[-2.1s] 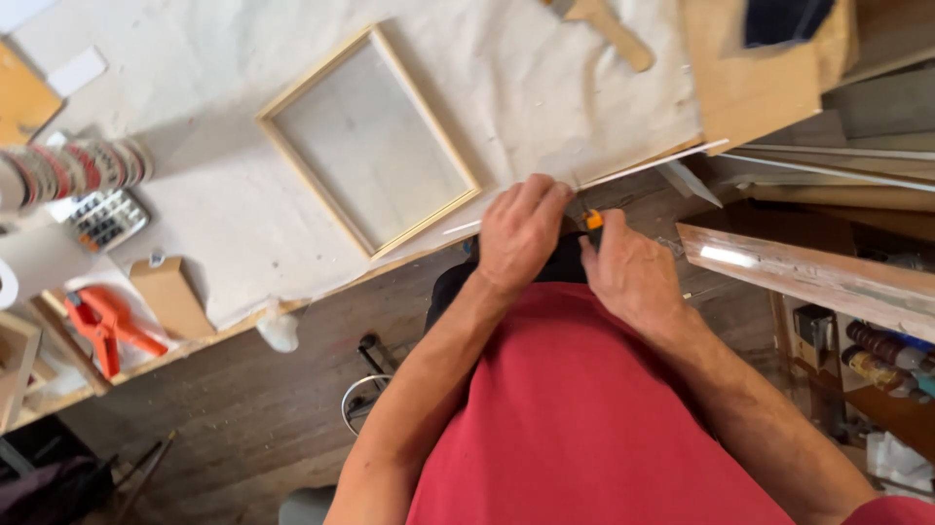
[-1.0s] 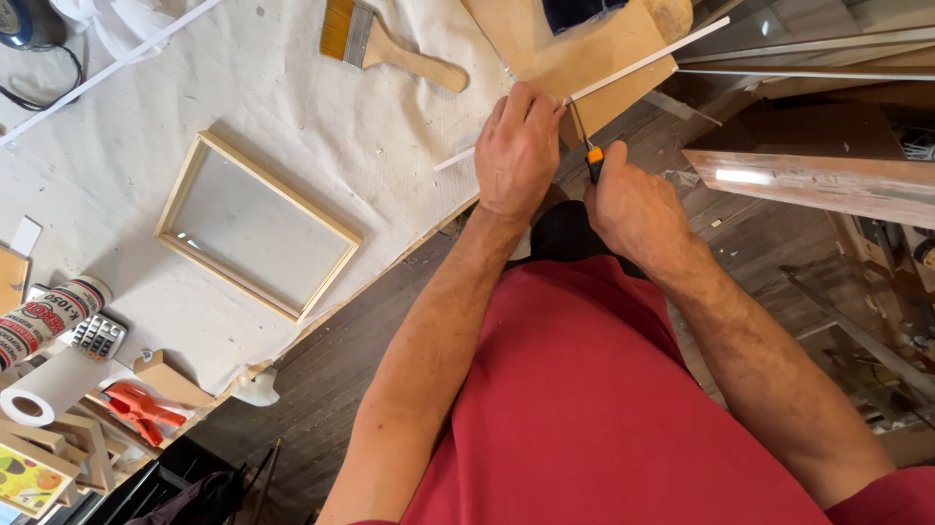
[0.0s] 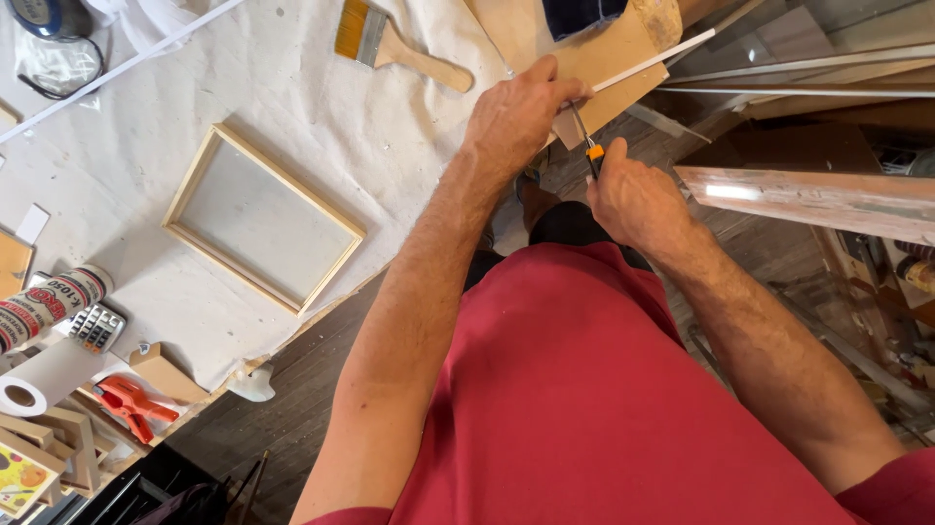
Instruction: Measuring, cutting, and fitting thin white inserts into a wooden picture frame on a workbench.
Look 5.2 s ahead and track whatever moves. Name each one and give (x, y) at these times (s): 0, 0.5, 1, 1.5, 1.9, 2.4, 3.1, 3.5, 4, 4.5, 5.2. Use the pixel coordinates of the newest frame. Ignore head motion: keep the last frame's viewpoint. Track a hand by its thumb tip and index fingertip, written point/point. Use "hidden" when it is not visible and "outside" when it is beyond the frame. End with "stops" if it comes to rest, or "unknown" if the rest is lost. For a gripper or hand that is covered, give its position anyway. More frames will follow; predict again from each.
orange and black utility knife: (595, 155) (592, 159) (660, 58) (575, 22) stops
long thin white strip: (587, 92) (593, 97) (590, 101) (631, 82) (471, 264) (342, 260) (335, 232) (346, 229) (338, 248) (314, 274) (323, 214)
short thin white strip: hidden hidden hidden (404, 249) (402, 318) (303, 354) (293, 360) (294, 358) (296, 360) (294, 362) (307, 370)
left hand: (558, 102)/(585, 91) (562, 109)/(586, 99) (557, 120)/(579, 100) (446, 205)/(449, 191) (436, 286)/(431, 276) (311, 338)/(316, 336) (299, 332)/(295, 317) (302, 330)/(297, 314) (300, 333)/(294, 315) (299, 328)/(283, 316) (313, 333)/(300, 327)
right hand: (589, 180)/(613, 177) (587, 188)/(613, 185) (652, 87)/(673, 57) (610, 92)/(614, 88) (465, 266)/(466, 260) (364, 244)/(373, 239) (331, 246)/(318, 229) (344, 241)/(342, 230) (348, 246)/(339, 245) (331, 248)/(323, 238) (346, 191)/(349, 185)

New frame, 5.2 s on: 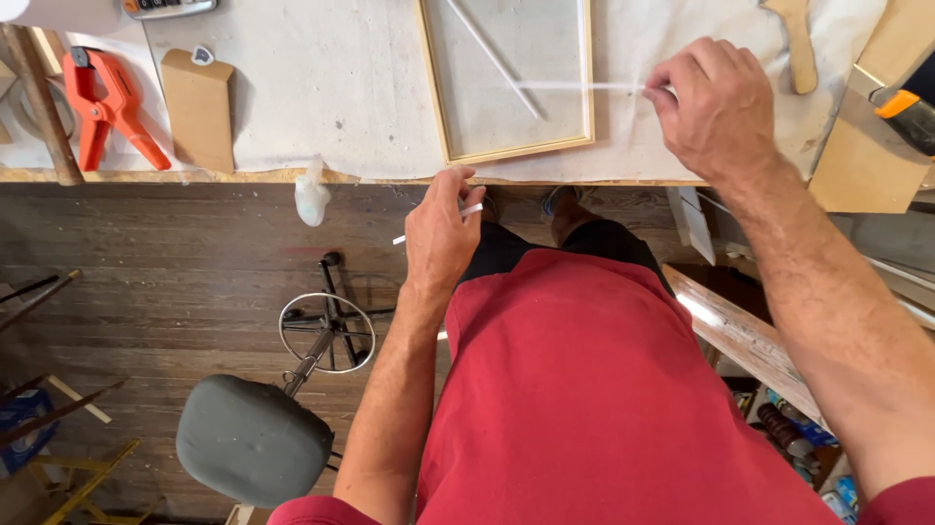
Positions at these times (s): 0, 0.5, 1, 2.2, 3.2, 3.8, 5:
long thin white strip: (592, 86) (554, 117) (695, 26) stops
short thin white strip: (438, 223) (410, 229) (433, 240) (546, 171) (511, 150) stops
thin white insert strip: (494, 58) (460, 76) hidden hidden hidden hidden hidden
left hand: (478, 191)/(468, 175) (443, 192)/(433, 175) (477, 210)/(465, 193) (474, 188)/(475, 174) (458, 169)/(443, 145) (551, 148)/(568, 134) (551, 144)/(561, 132)
right hand: (648, 84)/(662, 82) (611, 102)/(618, 105) (684, 88)/(719, 56) (616, 166)/(617, 150) (577, 148)/(575, 135) (592, 135)/(583, 120) (579, 126)/(592, 124)

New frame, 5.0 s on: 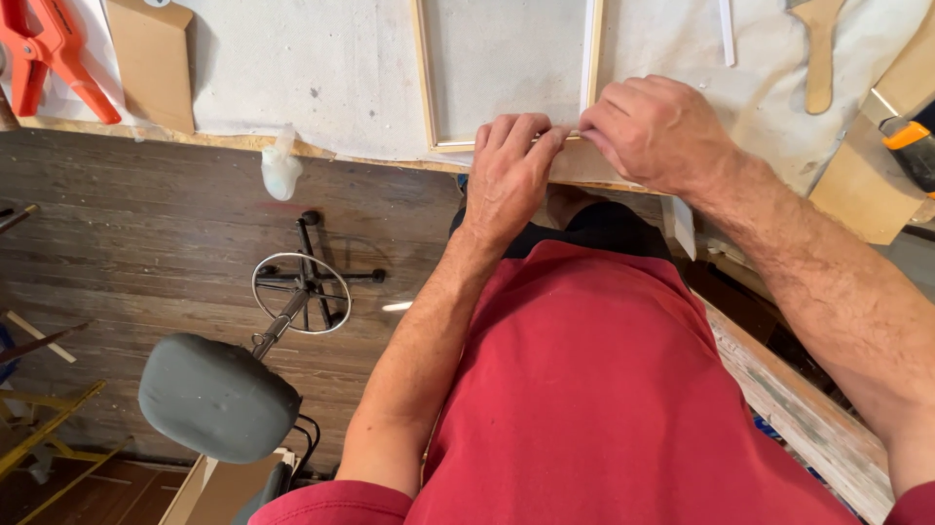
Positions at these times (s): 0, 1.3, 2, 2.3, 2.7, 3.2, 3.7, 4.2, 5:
short thin white strip: (511, 140) (508, 144) (503, 146) stops
left hand: (551, 143)/(563, 132) (542, 145)/(563, 138) (540, 146)/(559, 139) (539, 148)/(558, 139) (544, 153)/(548, 146) (550, 156)/(551, 153) (544, 153)/(548, 151) (540, 155)/(545, 154) (533, 154)/(556, 142)
right hand: (583, 125)/(597, 125) (577, 126)/(591, 127) (574, 106)/(592, 128) (566, 106)/(586, 124) (549, 122)/(570, 128) (608, 77)/(591, 96) (578, 92)/(597, 116) (569, 101)/(589, 122) (573, 102)/(586, 122)

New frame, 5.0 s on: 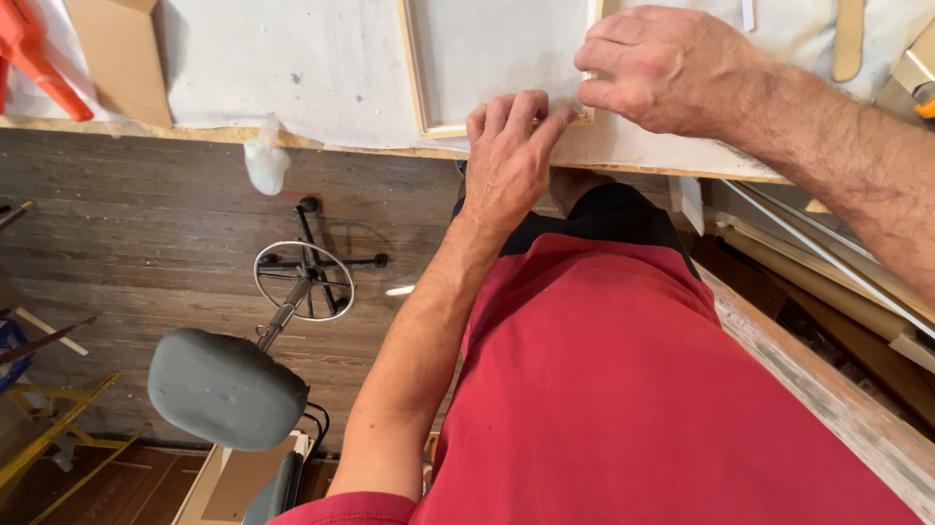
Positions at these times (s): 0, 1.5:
right hand: (589, 68)/(604, 89) (541, 139)/(552, 124)

